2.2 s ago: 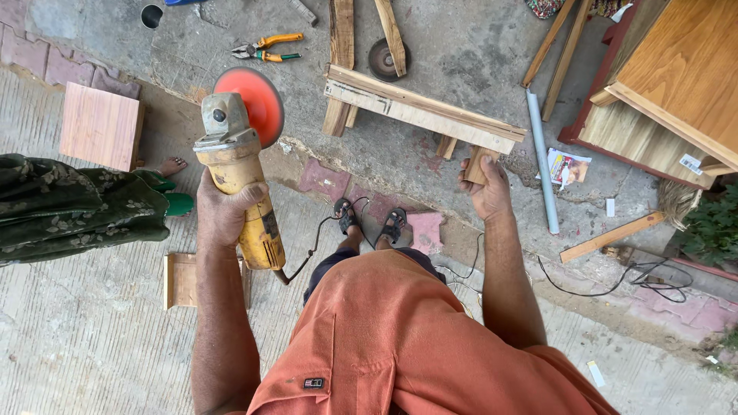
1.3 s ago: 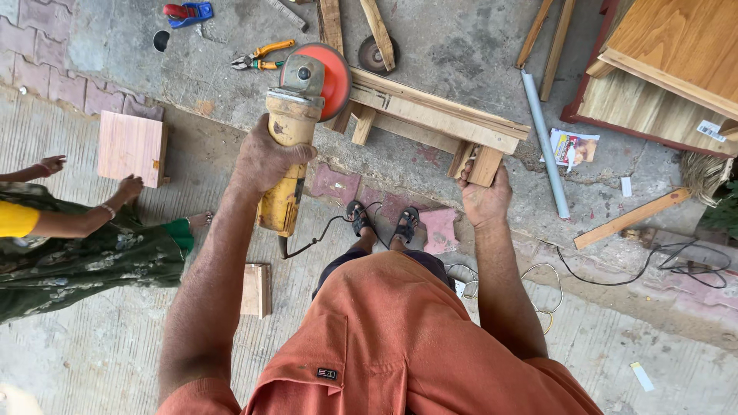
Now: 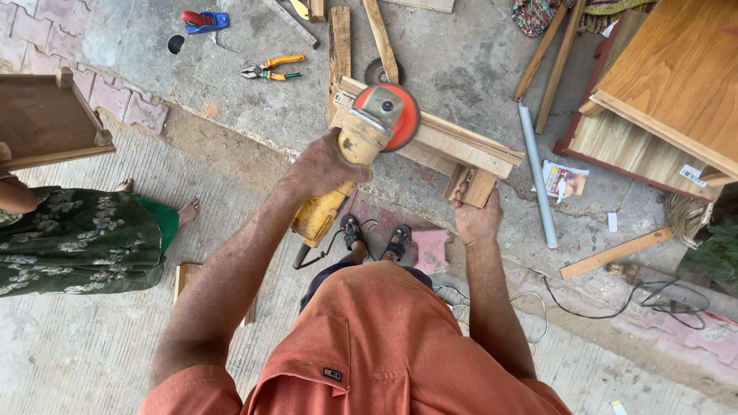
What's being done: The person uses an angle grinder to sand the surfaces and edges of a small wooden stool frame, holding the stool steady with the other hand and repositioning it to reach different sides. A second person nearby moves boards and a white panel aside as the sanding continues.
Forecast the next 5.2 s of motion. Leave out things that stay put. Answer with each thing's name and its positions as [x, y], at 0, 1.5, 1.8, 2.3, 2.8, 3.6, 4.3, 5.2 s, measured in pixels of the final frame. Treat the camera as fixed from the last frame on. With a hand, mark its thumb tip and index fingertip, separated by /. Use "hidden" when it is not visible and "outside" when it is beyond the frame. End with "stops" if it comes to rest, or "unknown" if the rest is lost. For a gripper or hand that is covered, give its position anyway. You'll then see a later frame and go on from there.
yellow angle grinder with orange disc: [349, 158] [353, 165] [383, 174] [415, 181] [434, 176] [279, 131] [299, 134] [343, 151]
small wooden stool with white top: [427, 141] [431, 144] [426, 141] [412, 133] [410, 133] [423, 151] [433, 132] [441, 131]
left hand: [367, 180]/[348, 141] [369, 188]/[349, 151] [393, 198]/[375, 152] [426, 208]/[414, 159] [442, 201]/[431, 155] [299, 144]/[283, 122] [319, 152]/[300, 124] [358, 173]/[338, 137]

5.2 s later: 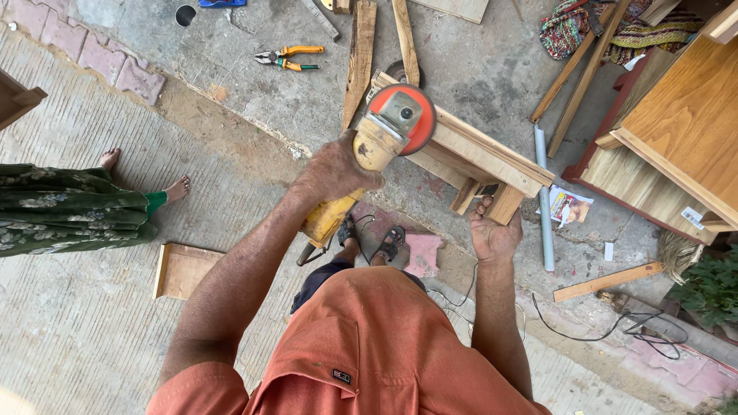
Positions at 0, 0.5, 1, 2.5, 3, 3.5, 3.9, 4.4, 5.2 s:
yellow angle grinder with orange disc: [363, 161] [345, 153] [428, 182] [259, 164] [236, 163] [277, 159] [320, 162] [331, 156] [375, 169]
small wooden stool with white top: [459, 148] [455, 155] [431, 141] [506, 153] [474, 147] [458, 171] [455, 160] [453, 157] [463, 153]
left hand: [377, 186]/[358, 145] [361, 176]/[342, 142] [436, 213]/[428, 162] [274, 178]/[262, 154] [253, 180]/[240, 154] [294, 178]/[280, 148] [337, 184]/[320, 151] [347, 181]/[331, 147] [387, 198]/[372, 157]
right hand: [519, 201]/[501, 190] [510, 209]/[491, 199] [504, 203]/[485, 189] [496, 132]/[485, 118] [399, 123]/[401, 113] [524, 234]/[514, 213] [518, 225]/[504, 207] [516, 221]/[502, 202] [524, 215]/[509, 197]

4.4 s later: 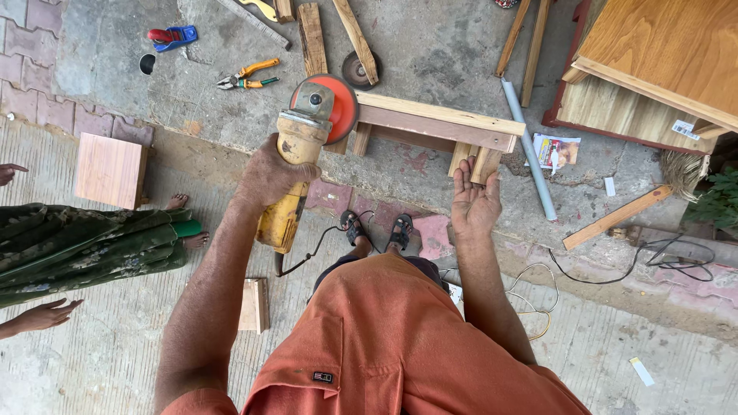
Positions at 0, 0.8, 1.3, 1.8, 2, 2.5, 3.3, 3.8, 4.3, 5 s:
yellow angle grinder with orange disc: [296, 156] [341, 158] [326, 151] [376, 149] [402, 147] [435, 142] [229, 175] [225, 234] [229, 235] [228, 243]
small wooden stool with white top: [422, 129] [431, 122] [419, 118] [408, 111] [404, 109] [397, 110] [427, 116] [416, 92] [398, 92] [366, 112]
left hand: [316, 176]/[295, 148] [358, 183]/[337, 148] [342, 172]/[323, 143] [392, 173]/[375, 131] [414, 175]/[396, 131] [444, 173]/[430, 126] [245, 177]/[232, 158] [231, 231]/[227, 214] [237, 234]/[231, 222] [240, 242]/[228, 230]
right hand: [499, 175]/[482, 161] [506, 168]/[487, 154] [496, 171]/[481, 154] [489, 171]/[473, 156] [486, 170]/[472, 154] [484, 170]/[469, 154] [512, 155]/[495, 139] [423, 91]/[425, 71] [361, 87]/[364, 70] [280, 130]/[296, 112]

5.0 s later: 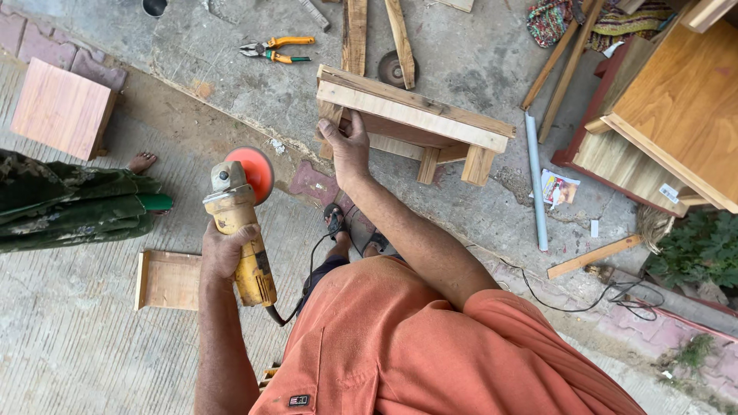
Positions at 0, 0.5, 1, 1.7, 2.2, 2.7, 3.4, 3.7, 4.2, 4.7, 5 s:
yellow angle grinder with orange disc: [240, 227] [243, 222] [235, 224] [276, 182] [315, 145] [327, 152] [386, 182] [352, 166] [400, 183] [459, 198] [423, 174]
small wooden stool with white top: [413, 122] [409, 138] [407, 152] [448, 158] [441, 156] [443, 158] [441, 152] [445, 158] [430, 148] stops
left hand: [254, 229]/[240, 213] [257, 221]/[244, 205] [248, 225]/[233, 209] [294, 198]/[276, 169] [335, 167]/[316, 136] [346, 174]/[328, 140] [399, 209]/[382, 160] [371, 191]/[352, 152] [410, 212]/[399, 167] [463, 228]/[456, 177] [432, 205]/[419, 160]
right hand: [323, 121]/[337, 104] [488, 203]/[446, 171] [489, 184]/[468, 171] [523, 211]/[501, 195] [503, 207]/[488, 195] stops

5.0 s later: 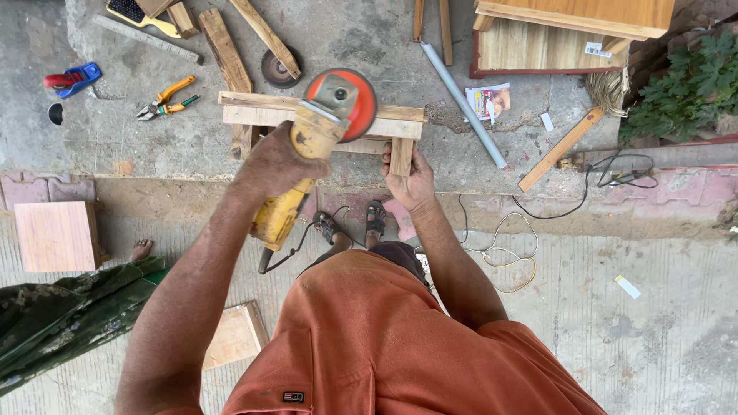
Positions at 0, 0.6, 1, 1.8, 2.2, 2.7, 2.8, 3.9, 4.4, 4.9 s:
yellow angle grinder with orange disc: [307, 150] [166, 236] [210, 342] [230, 359] [227, 343] [233, 331] [231, 326] [236, 248] [239, 241] [242, 235]
small wooden stool with white top: [321, 122] [345, 97] [231, 83] [162, 97] [157, 103] [149, 98] [144, 109] hidden hidden hidden
left hand: [325, 175]/[301, 138] [179, 233]/[161, 226] [209, 330]/[207, 331] [228, 347]/[229, 345] [226, 334]/[226, 332] [232, 321]/[233, 320] [233, 317]/[233, 314] [265, 258]/[259, 247] unknown
right hand: [415, 140]/[393, 135] [411, 120]/[393, 100] [240, 103]/[229, 72] [177, 149]/[172, 135] [168, 160]/[160, 144] [138, 149]/[138, 136] [145, 167]/[144, 147] unknown

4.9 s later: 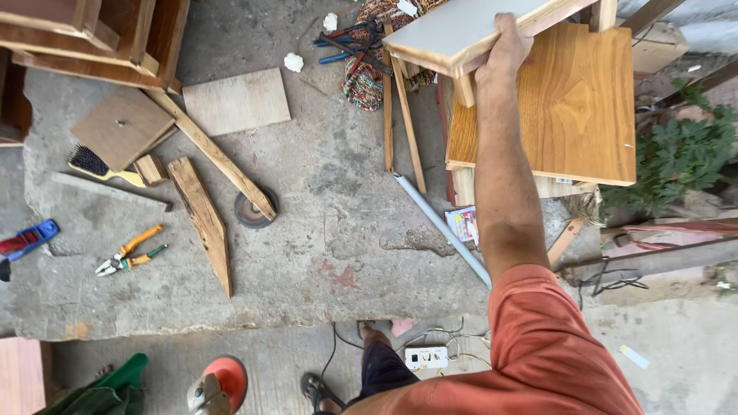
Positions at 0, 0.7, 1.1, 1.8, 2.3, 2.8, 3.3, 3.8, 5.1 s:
yellow angle grinder with orange disc: [214, 398] outside outside outside outside outside outside outside [106, 409]
small wooden stool with white top: [496, 23] [332, 183] [310, 230] [519, 93] [547, 78] [514, 101] [443, 136] stops
long narrow wooden slat: [213, 153] [213, 153] [213, 153] [213, 153] [213, 153] [213, 153] [213, 153] [213, 153] [243, 189]
left hand: [251, 405]/[244, 385] outside/[205, 414] outside outside outside outside outside/[127, 414] outside [110, 413]/[123, 391]
right hand: [502, 6]/[513, 2] [354, 223]/[375, 177] [342, 266]/[364, 221] [544, 140]/[546, 111] [580, 112]/[583, 103] [572, 101]/[560, 97] [476, 209]/[461, 196] [195, 263]/[213, 214] [315, 255]/[317, 223]

